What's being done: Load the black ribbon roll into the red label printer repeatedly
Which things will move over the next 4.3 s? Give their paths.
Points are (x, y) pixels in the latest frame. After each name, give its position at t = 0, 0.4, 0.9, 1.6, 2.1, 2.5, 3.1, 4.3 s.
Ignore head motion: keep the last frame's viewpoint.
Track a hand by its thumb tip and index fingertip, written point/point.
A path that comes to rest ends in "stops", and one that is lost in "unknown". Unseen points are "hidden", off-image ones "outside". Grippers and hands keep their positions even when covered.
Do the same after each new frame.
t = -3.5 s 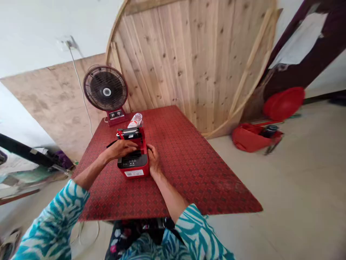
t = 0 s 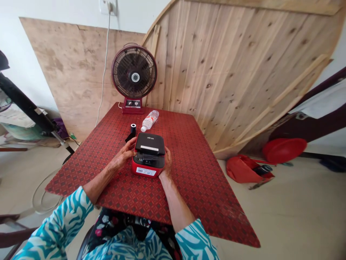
black ribbon roll with white core: hidden (148, 151) (148, 148) (150, 145) (119, 119) (124, 127) hidden (124, 128)
black ribbon roll with white core: (133, 129) (133, 129) (133, 129) (133, 129) (133, 129) (133, 129) (133, 126) (147, 146)
left hand: (136, 153)/(139, 138) (135, 154)/(139, 138) (149, 145)/(152, 148) (147, 147)/(152, 144) (121, 119)/(118, 115) (125, 125)/(124, 122) (132, 125)/(132, 122) (150, 148)/(150, 145)

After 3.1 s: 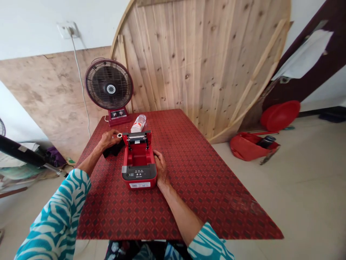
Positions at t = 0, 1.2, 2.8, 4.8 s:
black ribbon roll with white core: (121, 139) (138, 157) hidden (145, 159)
left hand: (120, 139)/(119, 136) (142, 159)/(142, 155) (139, 188)/(144, 183) (127, 171)/(127, 151)
right hand: (155, 156)/(152, 151) (154, 156)/(150, 150) (153, 149)/(150, 151) (155, 159)/(155, 154)

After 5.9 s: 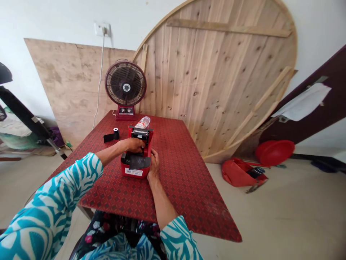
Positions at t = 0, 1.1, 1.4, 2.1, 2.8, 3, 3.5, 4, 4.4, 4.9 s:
black ribbon roll with white core: (116, 134) hidden hidden (118, 135) (125, 139) (136, 147) (135, 150) stops
black ribbon roll with white core: (138, 152) (120, 127) (127, 133) stops
left hand: (140, 151)/(142, 153) (121, 128)/(122, 123) (129, 133)/(130, 130) (117, 137)/(119, 131) (125, 143)/(127, 140) (138, 151)/(137, 149) (137, 152)/(137, 149) (139, 150)/(141, 151) (135, 155)/(135, 156) (135, 165)/(136, 167)

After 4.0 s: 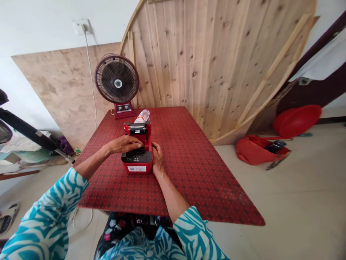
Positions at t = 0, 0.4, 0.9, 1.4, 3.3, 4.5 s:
left hand: (140, 147)/(143, 148) (136, 153)/(137, 154) (137, 163)/(139, 164) (135, 169)/(140, 165) (126, 157)/(129, 139) (139, 151)/(142, 151)
right hand: (153, 147)/(151, 143) (153, 148)/(151, 143) (154, 143)/(154, 140) (154, 140)/(152, 141) unknown

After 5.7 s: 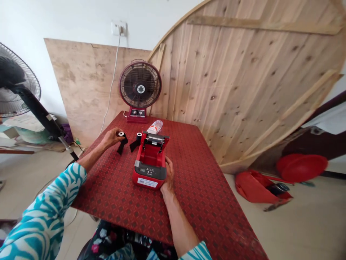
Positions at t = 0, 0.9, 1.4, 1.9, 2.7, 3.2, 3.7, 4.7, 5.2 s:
black ribbon roll with white core: (139, 138) (137, 137) (135, 142) (149, 158) (153, 162) (150, 161) hidden hidden hidden
left hand: (123, 139)/(122, 135) (138, 137)/(139, 134) (134, 143)/(136, 137) (150, 160)/(153, 157) (149, 166)/(151, 167) (143, 178)/(148, 176) (142, 180)/(148, 177) (141, 158)/(140, 145) (136, 164)/(140, 148)

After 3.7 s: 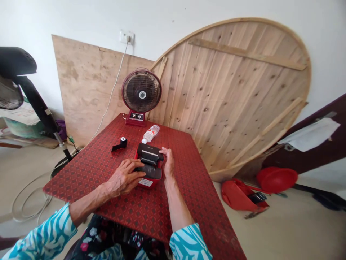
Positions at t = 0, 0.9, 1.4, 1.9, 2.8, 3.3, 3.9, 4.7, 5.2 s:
red label printer with black lid: (149, 165) (147, 165) (146, 165) (147, 166) (144, 162) stops
black ribbon roll with white core: hidden hidden hidden (147, 161) (147, 161) (147, 158) (147, 154) (133, 136) (132, 140)
left hand: (140, 178)/(146, 175) (140, 158)/(139, 146) (134, 163)/(139, 148) (134, 164)/(139, 149) (145, 154)/(150, 153) unknown
right hand: (165, 153)/(158, 154) (159, 159)/(160, 152) unknown

